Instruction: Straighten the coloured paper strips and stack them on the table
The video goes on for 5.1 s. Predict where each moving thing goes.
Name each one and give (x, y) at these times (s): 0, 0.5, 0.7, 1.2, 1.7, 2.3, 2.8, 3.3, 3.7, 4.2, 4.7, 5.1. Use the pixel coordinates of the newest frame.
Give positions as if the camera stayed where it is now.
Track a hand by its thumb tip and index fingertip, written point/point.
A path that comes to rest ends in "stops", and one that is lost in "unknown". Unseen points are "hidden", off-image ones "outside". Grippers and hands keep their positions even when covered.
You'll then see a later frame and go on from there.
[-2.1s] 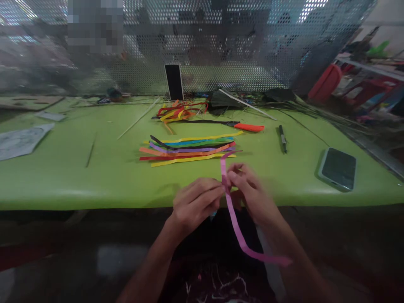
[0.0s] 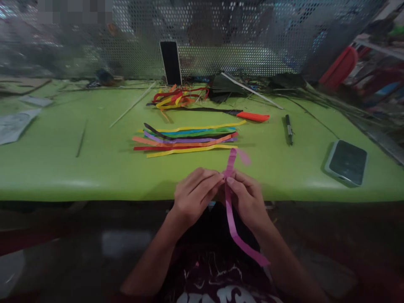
pink paper strip: (228, 190) (223, 185) (223, 186) (224, 191) (222, 189) (221, 190) (223, 193) (231, 217) (262, 260) (261, 194) (252, 188) (202, 187)
left hand: (220, 183)/(227, 178) (219, 183)/(225, 176) (220, 182)/(223, 176) (216, 180)/(222, 175) (217, 180)/(221, 179) (214, 177)/(219, 177) (203, 159)/(208, 158) (180, 139)/(186, 136) (154, 148)/(158, 143) (146, 253)/(148, 255) (153, 249)/(158, 246) (178, 194)/(178, 183)
right hand: (225, 177)/(229, 191) (221, 174)/(227, 190) (219, 176)/(227, 191) (221, 173)/(226, 191) (221, 174)/(228, 192) (219, 177)/(226, 194) (220, 184)/(230, 201) (223, 211)/(239, 223) (268, 262)/(279, 271) (259, 185)/(266, 201) (250, 187)/(255, 197) (211, 180)/(212, 201)

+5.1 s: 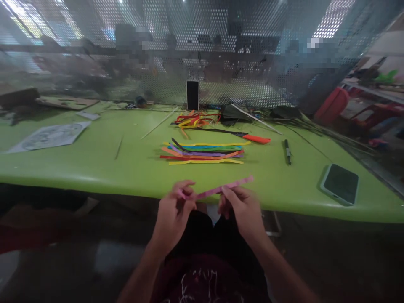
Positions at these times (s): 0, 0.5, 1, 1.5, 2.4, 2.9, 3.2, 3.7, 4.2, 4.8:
pink paper strip: (213, 191) (207, 178) (222, 174) (217, 176) (216, 177) (214, 174) (213, 176) (216, 180) (221, 172) (223, 175)
left hand: (195, 195)/(194, 186) (193, 179)/(189, 177) (201, 172)/(198, 173) (190, 165)/(189, 167) (197, 165)/(195, 166) (198, 166)/(192, 170) (198, 167)/(190, 169) (200, 170)/(199, 169) (205, 168)/(206, 174) (206, 171)/(206, 176)
right hand: (221, 185)/(221, 204) (236, 171)/(235, 174) (259, 171)/(250, 173) (245, 180)/(242, 183) (238, 176)/(242, 177) (242, 179)/(252, 184) (239, 179)/(250, 186) (238, 178)/(245, 180) (244, 176)/(244, 173) (248, 176)/(246, 175)

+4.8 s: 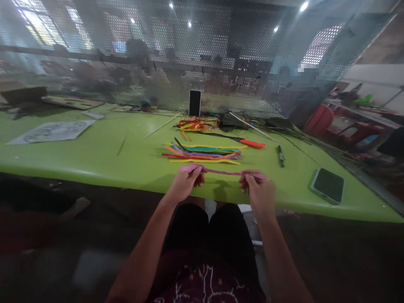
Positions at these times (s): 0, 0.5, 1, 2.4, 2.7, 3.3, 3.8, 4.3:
pink paper strip: (222, 173) (218, 166) (214, 165) (215, 175) (211, 178) (209, 176) (209, 175) (207, 173)
left hand: (206, 167)/(206, 173) (198, 161)/(200, 170) (196, 159)/(195, 168) (213, 178)/(215, 175) (211, 178)/(211, 178) (208, 174)/(207, 177) (206, 173)/(201, 187) (201, 166)/(204, 183)
right hand: (245, 174)/(243, 173) (246, 170)/(243, 170) (235, 172)/(234, 168) (223, 176)/(220, 180) (215, 180)/(211, 186) (218, 176)/(212, 187) (221, 172)/(218, 185) (222, 170)/(221, 184)

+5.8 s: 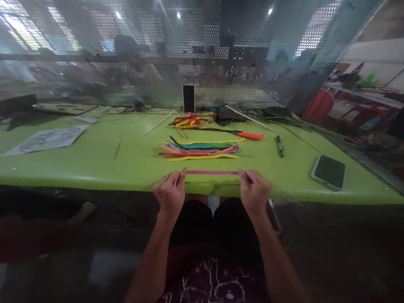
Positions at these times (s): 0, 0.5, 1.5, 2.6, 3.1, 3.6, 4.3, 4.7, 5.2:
pink paper strip: (211, 173) (208, 171) (201, 169) (203, 171) (206, 174) (206, 185) (205, 192) (204, 194) (206, 183)
left hand: (184, 169)/(182, 183) (185, 167)/(184, 175) (177, 161)/(168, 171) (185, 175)/(189, 172) (189, 177)/(191, 178) (200, 185)/(205, 185) (198, 192)/(202, 198) (197, 194)/(201, 201) (188, 186)/(191, 189)
right hand: (243, 169)/(244, 185) (233, 167)/(233, 175) (225, 162)/(232, 169) (229, 164)/(231, 166) (234, 176)/(227, 170) (215, 192)/(213, 194) (215, 200)/(209, 201) (211, 205)/(204, 204) (222, 186)/(220, 189)

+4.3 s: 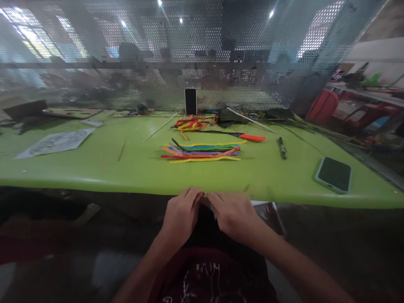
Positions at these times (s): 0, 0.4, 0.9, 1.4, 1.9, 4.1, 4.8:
pink paper strip: (206, 194) (205, 197) (208, 186) (206, 194) (206, 201) (207, 184) (210, 185)
left hand: (199, 194)/(203, 201) (198, 197)/(202, 203) (189, 189)/(192, 192) (180, 186)/(184, 184) (179, 187)/(183, 186) (190, 191)/(198, 188) (197, 188)/(207, 181)
right hand: (216, 203)/(210, 204) (212, 208)/(205, 207) (223, 188)/(221, 192) (223, 202)/(212, 202) unknown

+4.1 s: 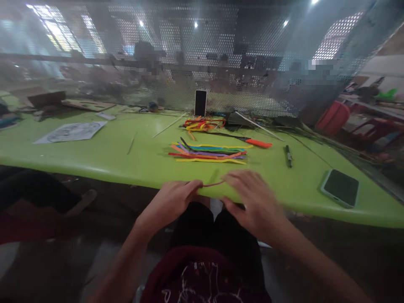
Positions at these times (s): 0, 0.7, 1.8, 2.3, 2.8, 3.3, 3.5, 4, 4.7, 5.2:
pink paper strip: (211, 184) (214, 186) (214, 184) (212, 166) (209, 166) (210, 166) (210, 165) (212, 163) (211, 169) (211, 167)
left hand: (195, 190)/(202, 188) (202, 188)/(212, 182) (192, 191)/(201, 185) (191, 168)/(192, 171) (183, 163)/(182, 159) (183, 160)/(180, 157) (181, 161)/(182, 160) (188, 168)/(195, 164) (182, 162)/(186, 160) (194, 172)/(201, 171)
right hand: (221, 195)/(218, 182) (222, 189)/(221, 194) (238, 187)/(226, 183) (232, 169)/(233, 174) (234, 167)/(238, 164) (234, 163)/(240, 161) (234, 163)/(243, 161) (241, 166)/(237, 161) (240, 164)/(241, 171) (246, 158)/(245, 158)

